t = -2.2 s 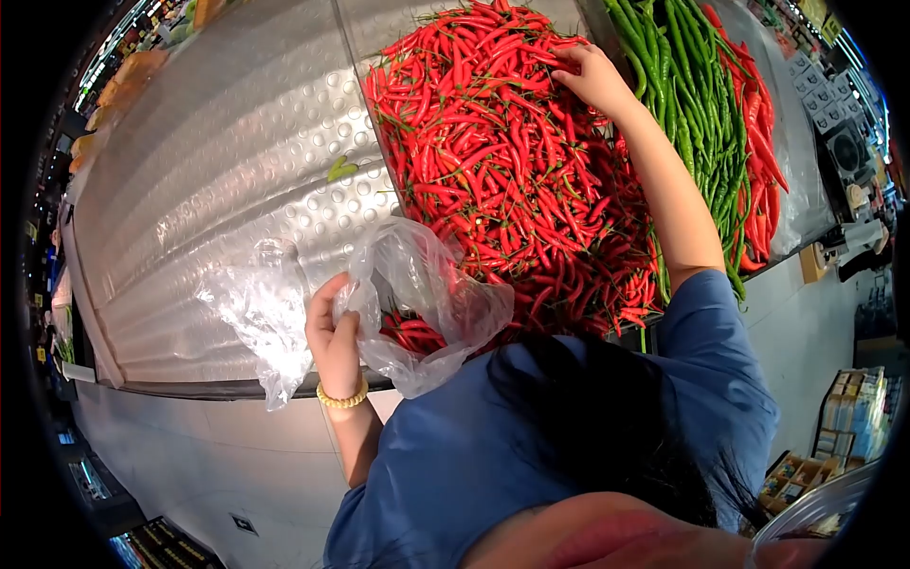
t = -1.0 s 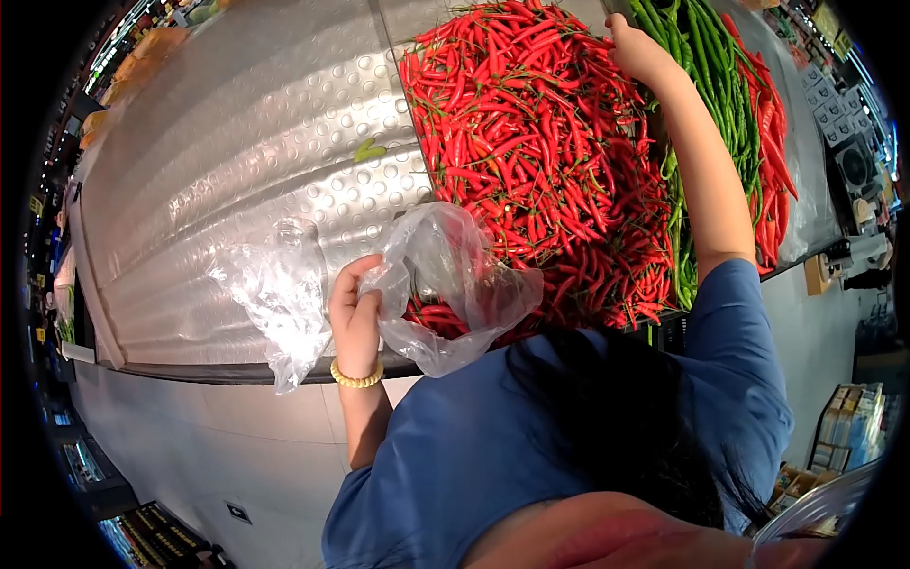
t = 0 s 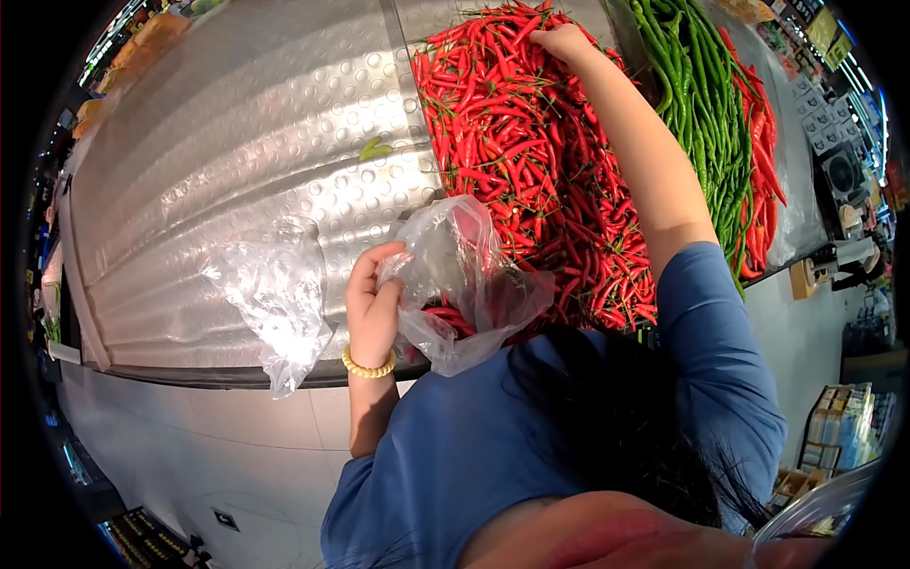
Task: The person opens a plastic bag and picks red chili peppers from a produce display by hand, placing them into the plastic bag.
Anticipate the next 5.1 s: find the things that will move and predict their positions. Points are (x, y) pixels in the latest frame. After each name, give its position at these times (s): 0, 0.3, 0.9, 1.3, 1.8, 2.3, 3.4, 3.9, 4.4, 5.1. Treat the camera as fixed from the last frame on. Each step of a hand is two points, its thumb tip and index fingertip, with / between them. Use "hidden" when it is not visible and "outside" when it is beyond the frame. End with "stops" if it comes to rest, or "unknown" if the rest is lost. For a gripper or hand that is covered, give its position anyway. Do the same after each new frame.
clear plastic bag: (462, 284) (463, 282) (461, 282) (447, 272) (427, 272) (441, 279) stops
handful of red chili peppers: hidden hidden (573, 24) (444, 269) hidden hidden hidden hidden hidden hidden
left hand: (395, 284)/(399, 247) (392, 283)/(398, 246) (393, 280)/(398, 241) (387, 258)/(377, 212) (393, 295)/(324, 217) outside (346, 333)/(322, 281) (364, 312)/(350, 275) (361, 309)/(347, 275) (366, 314)/(354, 280)
right hand: (527, 35)/(542, 50) (533, 28)/(539, 39) (581, 6)/(577, 5) (445, 270)/(427, 260) (484, 250)/(465, 228) (557, 217)/(549, 194) (673, 44)/(646, 29) (513, 51)/(535, 60) (528, 15)/(528, 19) (515, 48)/(536, 40)

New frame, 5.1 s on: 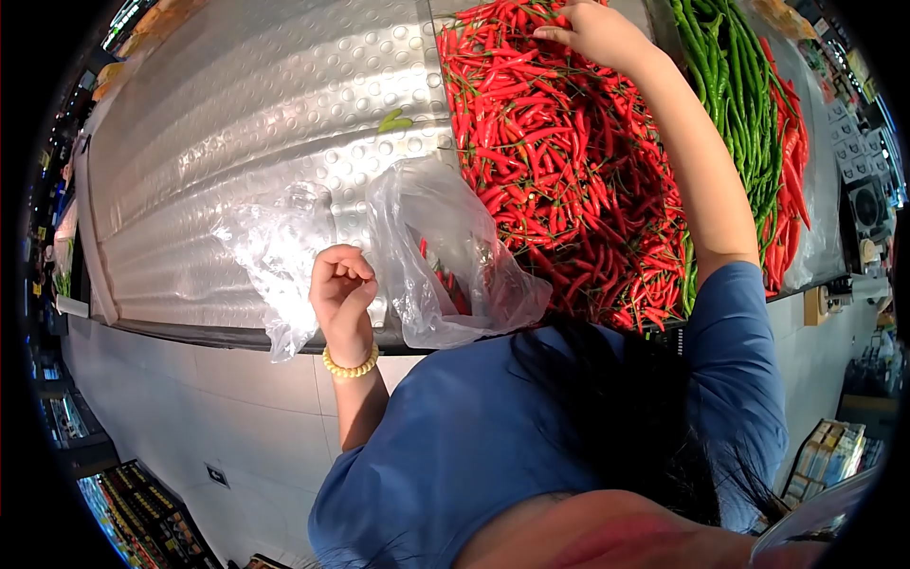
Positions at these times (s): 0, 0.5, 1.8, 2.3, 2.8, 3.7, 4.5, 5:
clear plastic bag: (451, 259) (451, 259) (451, 259) (451, 259) (444, 274) (488, 245) (435, 254) (450, 247)
handful of red chili peppers: hidden hidden outside outside (421, 253) hidden hidden hidden
left hand: (366, 288)/(357, 252) (372, 285)/(364, 252) (363, 281)/(354, 252) (354, 289)/(345, 262) (401, 270)/(415, 271) (449, 293)/(432, 292) (380, 322)/(380, 300) (395, 309)/(392, 299)
right hand: (544, 30)/(568, 24) (514, 49)/(538, 52) outside (471, 3)/outside (420, 295)/(415, 268) (546, 1)/(560, 3) (570, 13)/(579, 3) (545, 25)/(550, 12)

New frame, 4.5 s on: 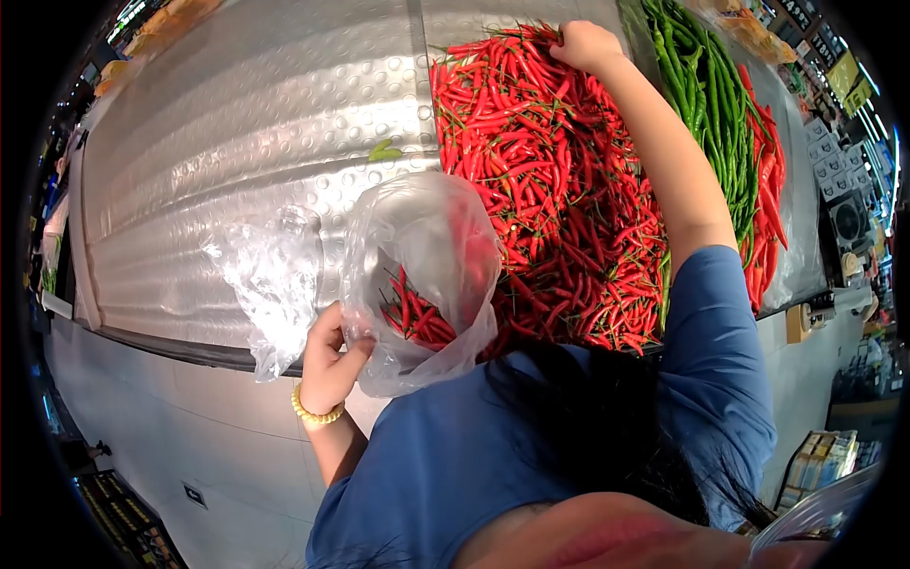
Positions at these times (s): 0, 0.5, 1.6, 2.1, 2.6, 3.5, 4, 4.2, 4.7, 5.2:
handful of red chili peppers: hidden hidden hidden hidden hidden hidden hidden hidden (512, 32) (542, 37)
left hand: (367, 344)/(369, 323) (382, 333)/(380, 323) (384, 327)/(384, 317) (384, 323)/(389, 308) (384, 322)/(388, 308) (384, 323)/(386, 313) (387, 322)/(389, 310) (387, 321)/(391, 310) (381, 326)/(384, 316) (362, 332)/(362, 321)
right hand: (556, 50)/(565, 40) (532, 61)/(538, 48) (537, 43)/(553, 47) (538, 53)/(547, 35) (505, 63)/(530, 65) (476, 92)/(457, 79) (494, 96)/(510, 89) (488, 96)/(506, 85) (497, 51)/(520, 52) (512, 29)/(532, 43)

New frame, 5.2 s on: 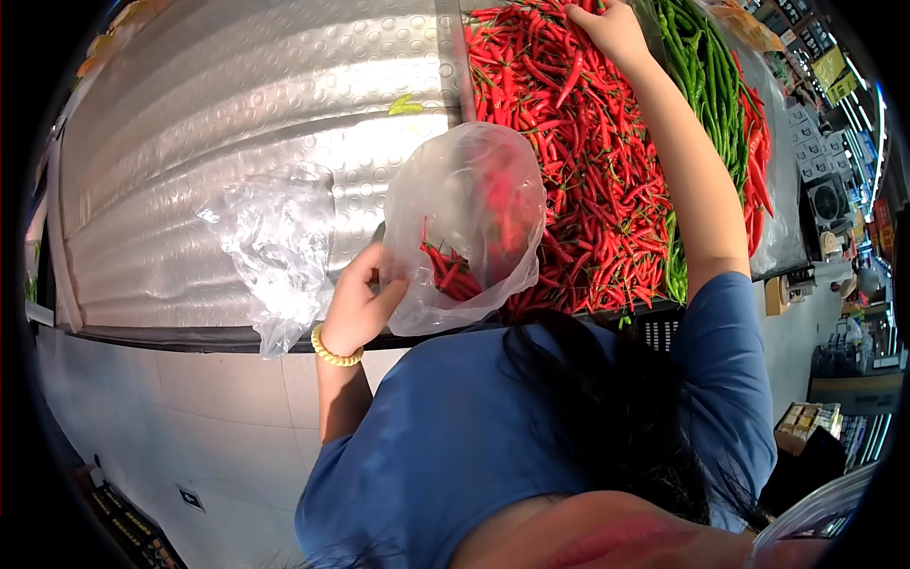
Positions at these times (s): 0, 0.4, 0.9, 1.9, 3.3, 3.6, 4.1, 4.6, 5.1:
clear plastic bag: (464, 230) (451, 228) (458, 234) (446, 241) (458, 247) (457, 245) (462, 255) (449, 254) (494, 265)
handful of red chili peppers: (584, 7) (580, 27) (532, 85) (424, 237) hidden hidden hidden hidden hidden
handful of red chili peppers: hidden hidden hidden hidden (632, 105) (557, 134) (540, 134) (473, 233) hidden
left hand: (402, 282)/(403, 270) (387, 268)/(389, 255) (386, 260)/(394, 244) (357, 241)/(377, 211) (356, 244)/(375, 224) (362, 242)/(379, 224) (371, 254)/(390, 237) (364, 246)/(373, 219) (424, 286)/(417, 253)
right hand: outside/(573, 11) outside outside (469, 220)/(447, 206) (624, 103)/(639, 96) (555, 135)/(565, 126) (536, 141)/(552, 137) (490, 240)/(493, 203) (621, 139)/(626, 130)

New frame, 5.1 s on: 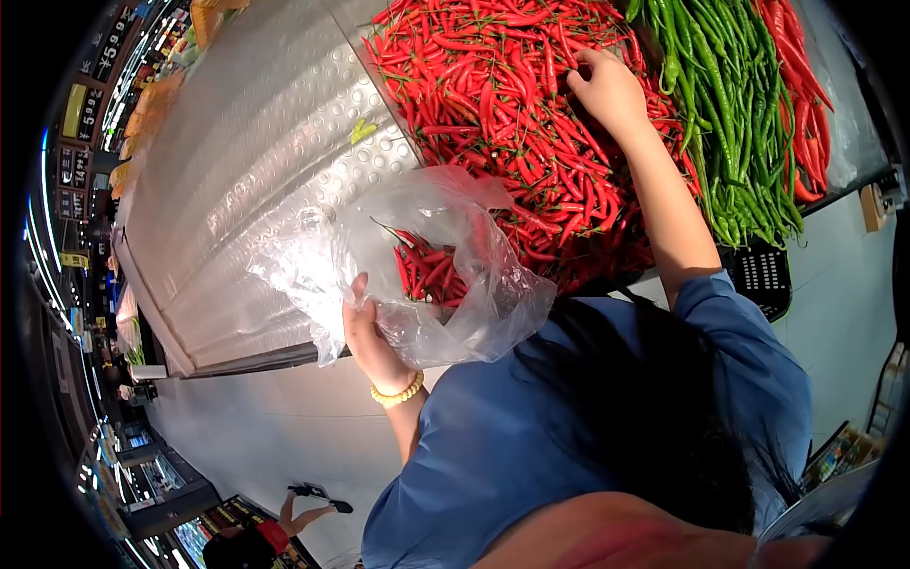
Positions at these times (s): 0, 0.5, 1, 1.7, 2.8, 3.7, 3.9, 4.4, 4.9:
clear plastic bag: (441, 266) (444, 257) (462, 262) (435, 285) (422, 258) (427, 262) (428, 262) (423, 261) (418, 255)
red chili pepper: (576, 68) (426, 249) hidden hidden hidden hidden hidden hidden hidden
red chili pepper: hidden hidden hidden (512, 104) (406, 266) hidden hidden hidden hidden
red chili pepper: hidden hidden hidden hidden hidden hidden hidden (558, 51) (405, 230)
left hand: (364, 305)/(362, 276) (377, 297)/(363, 268) (389, 313)/(374, 286) (354, 334)/(346, 307) (349, 290)/(349, 267) (349, 285)/(352, 266) (348, 289)/(348, 269) (350, 288)/(351, 268) (353, 277)/(354, 257)
right hand: (573, 70)/(581, 56) (467, 230)/(459, 212) (567, 90)/(553, 78) (506, 131)/(501, 108) (436, 229)/(435, 201) (434, 193)/(421, 179) (500, 64)/(510, 52) (552, 45)/(572, 43) (448, 237)/(453, 212)

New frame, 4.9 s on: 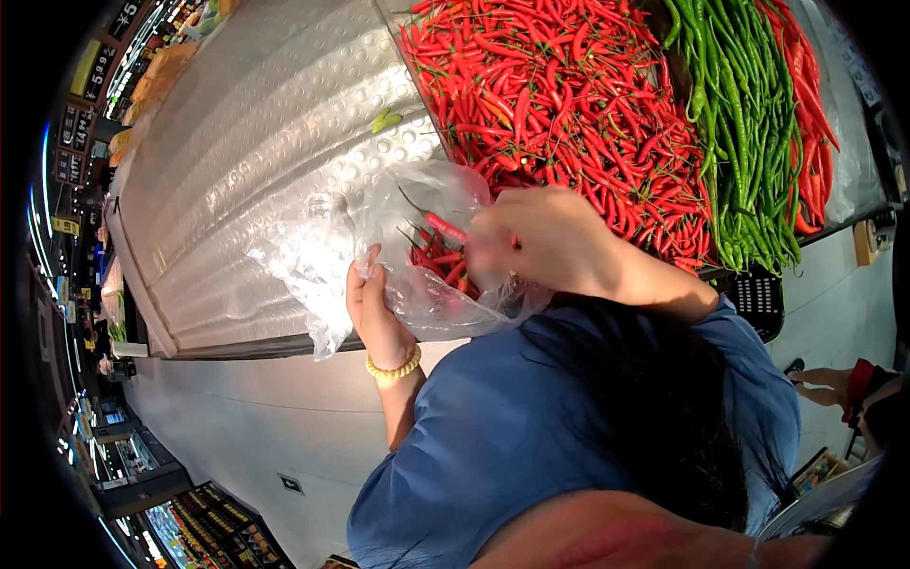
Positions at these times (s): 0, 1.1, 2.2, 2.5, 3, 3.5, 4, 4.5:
handful of red chili peppers: hidden hidden hidden hidden outside outside (477, 121) hidden
left hand: (374, 271)/(376, 249) (368, 283)/(369, 262) (363, 273)/(364, 252) (369, 272)/(370, 253) (366, 276)/(367, 259) (362, 281)/(363, 265) (361, 274)/(363, 254) (343, 279)/(349, 254)
right hand: (489, 238)/(493, 213) (600, 42)/(591, 25) (575, 22)/(572, 8) (544, 1)/outside outside outside (459, 103)/(457, 113) (463, 49)/(460, 50)

